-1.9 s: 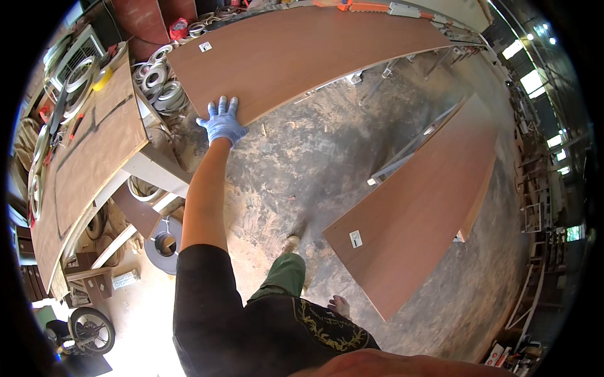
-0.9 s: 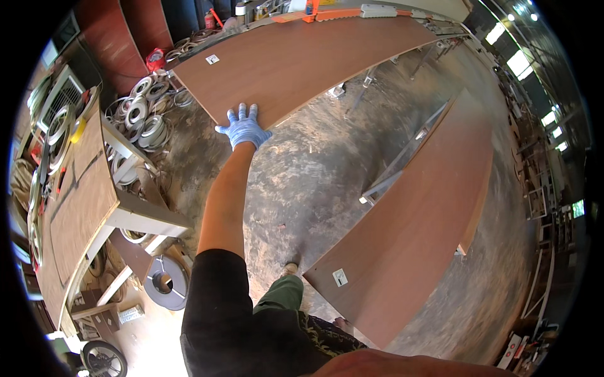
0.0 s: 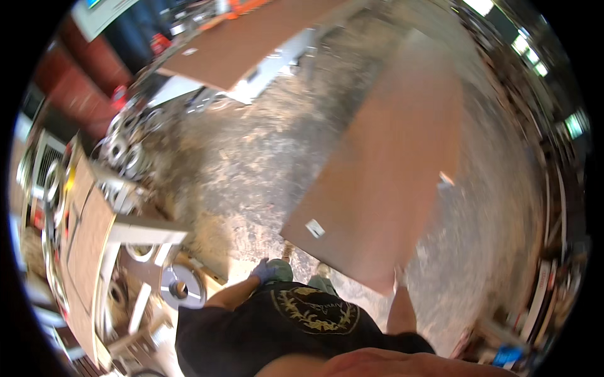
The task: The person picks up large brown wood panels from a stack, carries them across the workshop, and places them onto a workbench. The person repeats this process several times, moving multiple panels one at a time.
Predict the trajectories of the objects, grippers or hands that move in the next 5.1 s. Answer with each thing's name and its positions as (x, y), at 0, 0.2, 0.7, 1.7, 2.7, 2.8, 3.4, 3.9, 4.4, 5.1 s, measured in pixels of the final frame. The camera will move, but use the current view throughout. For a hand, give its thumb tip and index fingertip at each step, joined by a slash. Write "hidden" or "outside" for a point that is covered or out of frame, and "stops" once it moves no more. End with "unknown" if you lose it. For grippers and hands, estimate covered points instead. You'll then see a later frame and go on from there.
long brown wood panel with white label: (392, 156) (394, 155) (376, 153) (285, 190) (261, 169) (271, 162) (319, 156) (289, 170) (248, 194) (187, 193)
left hand: (277, 266)/(267, 257) (283, 281)/(276, 272) (307, 281)/(302, 274) (166, 317)/(165, 309) (135, 210)/(123, 200) (152, 188)/(141, 175) (234, 115)/(225, 119) (185, 137)/(176, 144) (194, 129)/(186, 144) (87, 210)/(86, 216)
right hand: (397, 266)/(402, 262) (401, 250)/(402, 250) (369, 257)/(370, 256) (352, 221)/(339, 214) (259, 243)/(250, 239) (283, 233)/(277, 224) (385, 177)/(377, 176) (328, 227)/(318, 223) (390, 195)/(375, 192) (270, 194)/(259, 191)

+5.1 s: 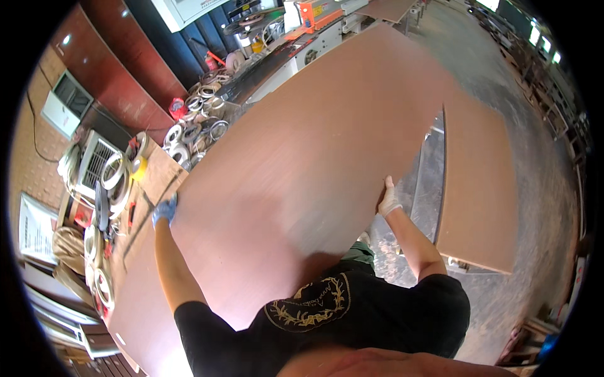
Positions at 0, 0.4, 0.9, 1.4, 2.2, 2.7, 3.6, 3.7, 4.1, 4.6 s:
long brown wood panel with white label: (283, 188) (253, 190) (240, 175) (234, 189) (230, 163) (236, 160) (245, 143) (249, 140) (260, 127) (247, 143)
left hand: (175, 195)/(168, 205) (161, 233)/(159, 242) (164, 260)/(150, 252) (233, 322)/(223, 312) (208, 303)/(194, 284) (208, 304)/(194, 283) (217, 283)/(206, 264) (220, 278)/(209, 258) (232, 252)/(220, 232) (256, 223)/(239, 203)
right hand: (389, 174)/(374, 175) (342, 176)/(333, 179) (318, 172)/(324, 179) (308, 170)/(294, 179) (311, 120)/(311, 125) (311, 119)/(310, 125) (324, 101)/(323, 107) (328, 100)/(327, 106) (334, 84)/(333, 91) (257, 178)/(261, 188)

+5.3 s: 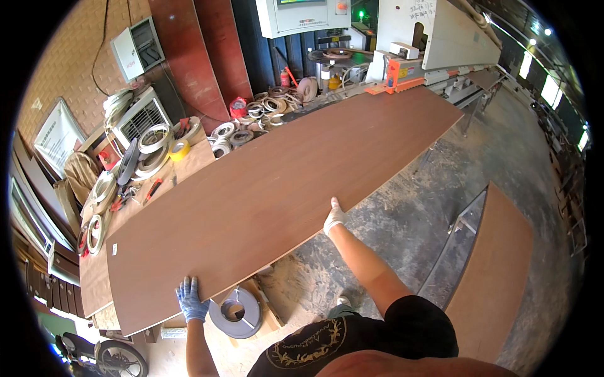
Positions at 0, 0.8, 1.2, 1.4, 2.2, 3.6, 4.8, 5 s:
long brown wood panel with white label: (293, 184) (308, 184) (317, 168) (334, 144) (362, 102) (381, 80) (396, 90) (398, 90)
left hand: (209, 298)/(196, 277) (248, 273)/(235, 250) (260, 270)/(242, 244) (273, 263)/(254, 237) (315, 235)/(296, 214) (335, 215)/(324, 204) (367, 201)/(356, 179) (370, 198)/(360, 177)
right hand: (334, 196)/(336, 202) (275, 229)/(272, 236) (316, 199)/(314, 205) (352, 76)/(351, 74) (341, 28)/(341, 23) (323, 1)/outside (380, 173)/(377, 164) (384, 169)/(381, 160)

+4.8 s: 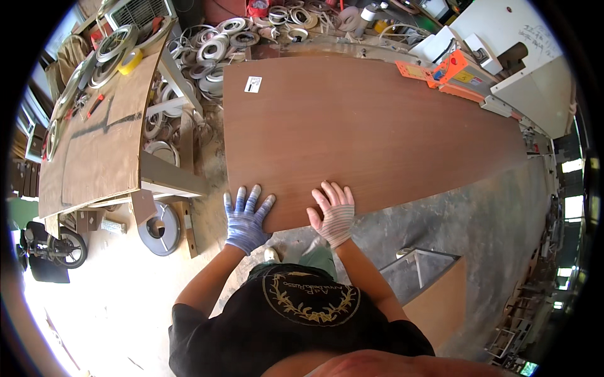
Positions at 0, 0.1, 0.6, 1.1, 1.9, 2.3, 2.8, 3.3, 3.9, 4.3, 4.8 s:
long brown wood panel with white label: (401, 137) (406, 132) (408, 145) (414, 137) (475, 137) (470, 134) (480, 135) (483, 134) (502, 140) stops
left hand: (274, 231)/(274, 198) (281, 229)/(283, 196) (325, 217)/(328, 188) (308, 172)/(302, 161) (306, 98)/(301, 78) (362, 139)/(362, 115) (359, 174)/(367, 152) (356, 173)/(364, 151) (378, 115)/(385, 92) outside (423, 70)/(431, 53)
right hand: (312, 208)/(317, 192) (323, 204)/(328, 189) (330, 209)/(336, 191) (362, 191)/(362, 183) (412, 182)/(412, 181) (430, 180)/(429, 178) (450, 184)/(447, 181) (441, 180)/(444, 178) (368, 247)/(364, 249) (368, 235)/(364, 238) (351, 249)/(350, 251)

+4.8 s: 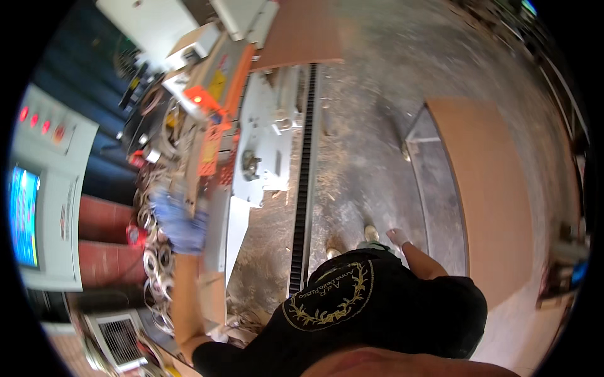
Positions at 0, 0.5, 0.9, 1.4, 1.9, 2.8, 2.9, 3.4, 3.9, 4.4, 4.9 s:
wheeled metal cart with tan board top: (489, 198) (547, 167) (553, 145) (542, 141) (515, 101) (463, 18) (458, 10) outside outside outside outside
left hand: (199, 197)/(178, 177) (321, 210)/(306, 184) (305, 203)/(289, 184) (296, 202)/(283, 178) (307, 202)/(285, 181) (362, 83)/(348, 66) (368, 75)/(356, 60) (367, 86)/(348, 82) (370, 25)/(361, 22) (370, 15)/(361, 14) (376, 7)/(370, 2)
right hand: (387, 232)/(389, 231) (456, 231)/(470, 220) (459, 215)/(472, 200) (458, 195)/(466, 183) (448, 151)/(455, 140) (440, 101)/(445, 90) unknown

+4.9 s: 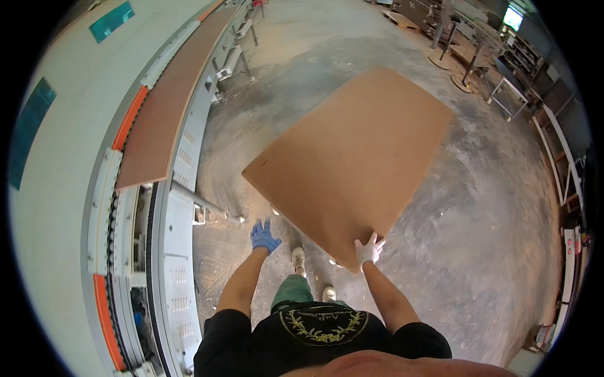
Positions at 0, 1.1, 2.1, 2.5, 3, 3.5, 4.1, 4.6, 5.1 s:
wheeled metal cart with tan board top: (354, 160) (348, 56) (334, 18) (331, 9) outside outside outside outside outside
left hand: (280, 240)/(267, 217) (318, 103)/(302, 92) (320, 41)/(308, 37) (319, 28)/(309, 25) unknown
right hand: (357, 242)/(377, 233) (382, 111)/(390, 98) unknown

